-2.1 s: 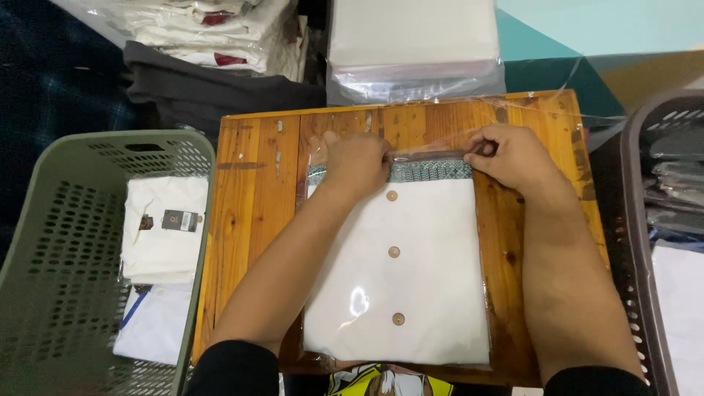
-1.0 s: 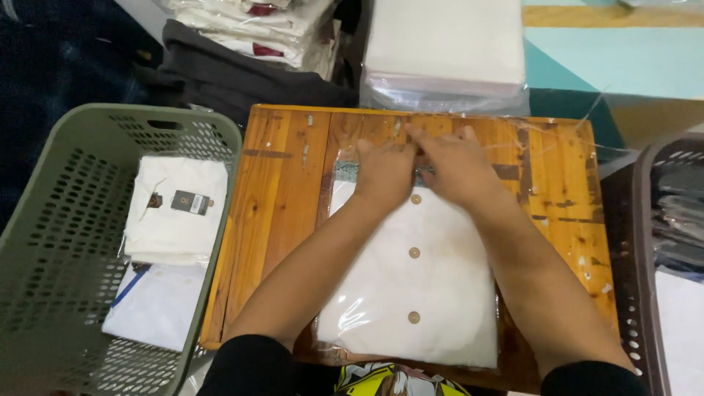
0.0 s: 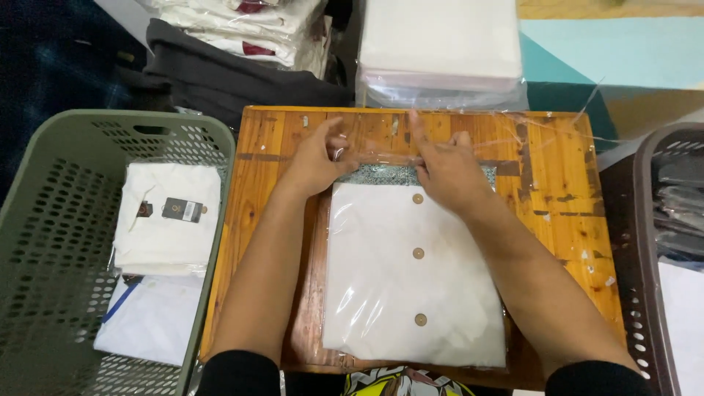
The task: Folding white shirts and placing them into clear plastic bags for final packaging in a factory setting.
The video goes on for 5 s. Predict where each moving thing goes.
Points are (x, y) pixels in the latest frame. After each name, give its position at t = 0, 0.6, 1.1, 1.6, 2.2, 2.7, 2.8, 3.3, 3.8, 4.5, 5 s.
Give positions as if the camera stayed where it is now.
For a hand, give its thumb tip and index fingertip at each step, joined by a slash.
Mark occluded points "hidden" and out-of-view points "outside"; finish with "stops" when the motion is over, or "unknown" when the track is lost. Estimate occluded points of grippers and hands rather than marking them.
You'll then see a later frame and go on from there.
left hand: (355, 170)/(340, 121) (344, 165)/(339, 129) (330, 162)/(338, 157) (367, 170)/(382, 153) (409, 182)/(404, 171) (405, 179)/(401, 175) (405, 180)/(402, 175) (403, 173)/(409, 170) (403, 172)/(407, 172) (409, 180)/(411, 173) (406, 180)/(406, 178)
right hand: (418, 168)/(412, 113) (421, 168)/(407, 115) (419, 168)/(401, 125) (417, 173)/(400, 135) (416, 173)/(398, 127) (421, 164)/(397, 131) (419, 163)/(399, 138) (420, 165)/(409, 143) (419, 166)/(407, 141) (423, 182)/(430, 178) (422, 187)/(427, 182)

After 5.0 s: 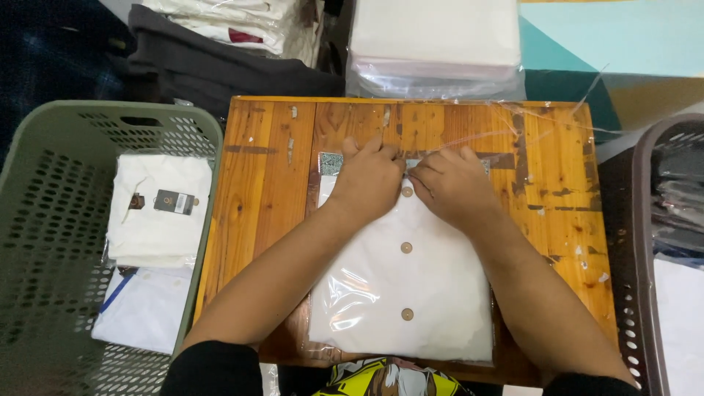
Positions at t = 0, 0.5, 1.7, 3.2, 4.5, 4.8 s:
left hand: (396, 173)/(397, 172) (395, 174)/(398, 173) (356, 179)/(367, 155) (311, 178)/(314, 176) (432, 205)/(439, 158) (440, 196)/(435, 149)
right hand: (414, 181)/(419, 175) (416, 186)/(419, 181) (434, 183)/(422, 175) (399, 186)/(402, 177) (479, 161)/(476, 153) (469, 163)/(472, 147)

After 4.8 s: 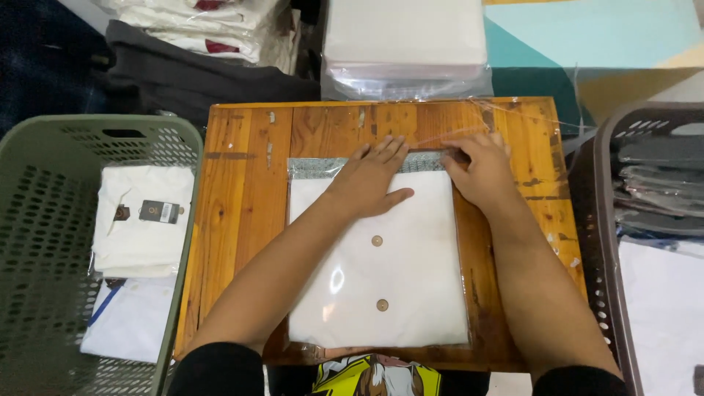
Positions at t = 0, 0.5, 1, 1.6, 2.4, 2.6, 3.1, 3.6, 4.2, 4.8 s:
left hand: (413, 192)/(407, 148) (413, 190)/(408, 147) (414, 191)/(411, 152) (405, 192)/(408, 154) (438, 203)/(434, 149) (438, 209)/(435, 150) (438, 210)/(436, 153) (403, 218)/(395, 166) (328, 208)/(325, 180) (353, 192)/(351, 157)
right hand: (442, 160)/(445, 144) (448, 151)/(445, 150) (456, 159)/(453, 136) (450, 158)/(445, 156) (456, 147)/(460, 133) (449, 152)/(451, 134) (453, 158)/(453, 134) (454, 161)/(453, 134) (394, 206)/(407, 164) (387, 196)/(395, 156)

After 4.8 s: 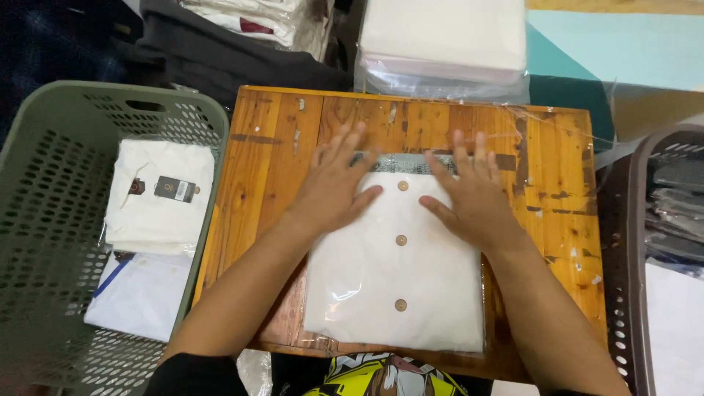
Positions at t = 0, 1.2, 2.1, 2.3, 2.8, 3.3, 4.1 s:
bagged white shirt with green patterned trim: (397, 249) (398, 247) (399, 246) (397, 245) (402, 248) (437, 229) (383, 238)
left hand: (381, 188)/(380, 152) (323, 155)/(287, 135) (317, 160)/(289, 127) (342, 193)/(335, 172) (355, 262)/(328, 225) (433, 384)/(428, 264) (334, 264)/(343, 275)
right hand: (415, 195)/(424, 155) (432, 186)/(459, 156) (466, 178)/(510, 150) (449, 205)/(483, 170) (456, 236)/(477, 220) (470, 201)/(553, 126) (408, 255)/(414, 210)

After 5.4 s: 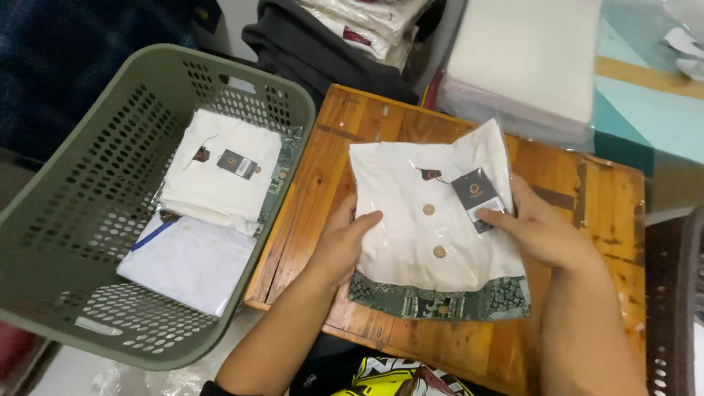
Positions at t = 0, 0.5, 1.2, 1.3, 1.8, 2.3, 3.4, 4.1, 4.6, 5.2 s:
bagged white shirt with green patterned trim: (436, 229) (413, 225) (227, 184) (210, 180) (182, 162) (221, 169) (211, 163) (217, 164) (218, 164) (202, 161)
left hand: (379, 213)/(378, 193) (343, 238)/(351, 222) (171, 203)/(171, 183) (155, 202)/(153, 189) (195, 203)/(171, 198) (190, 192)/(184, 210) (196, 184)/(198, 213) (203, 192)/(179, 219) (196, 188)/(172, 196) (242, 146)/(218, 146)
right hand: (480, 209)/(482, 176) (479, 196)/(477, 178) (265, 125)/(259, 104) (245, 116)/(230, 106) (211, 125)/(198, 101) (259, 190)/(259, 177) (262, 177)/(275, 170) (260, 180)/(276, 173) (268, 179)/(283, 178) (315, 164)/(316, 149)

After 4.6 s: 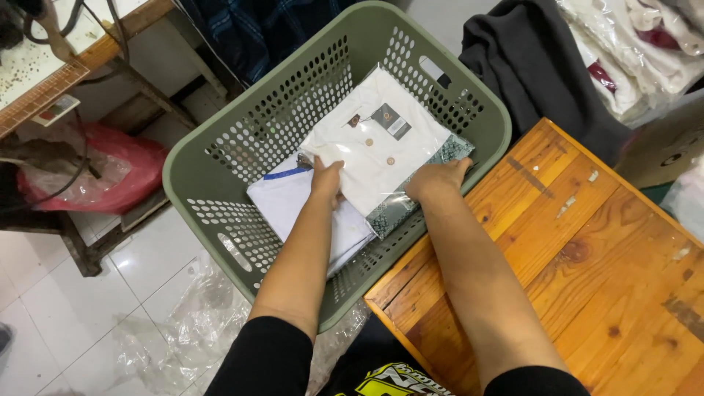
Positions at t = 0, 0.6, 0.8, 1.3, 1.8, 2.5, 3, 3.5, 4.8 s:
bagged white shirt with green patterned trim: (385, 147) (390, 150) (484, 176) stops
left hand: (349, 157)/(321, 151) (432, 151)/(401, 134) (534, 242)/(514, 198) outside outside outside outside (647, 362)/(606, 300) (579, 305)/(569, 286)
right hand: (423, 184)/(432, 186) (487, 198)/(495, 183) (575, 315)/(610, 278) outside outside outside outside outside outside

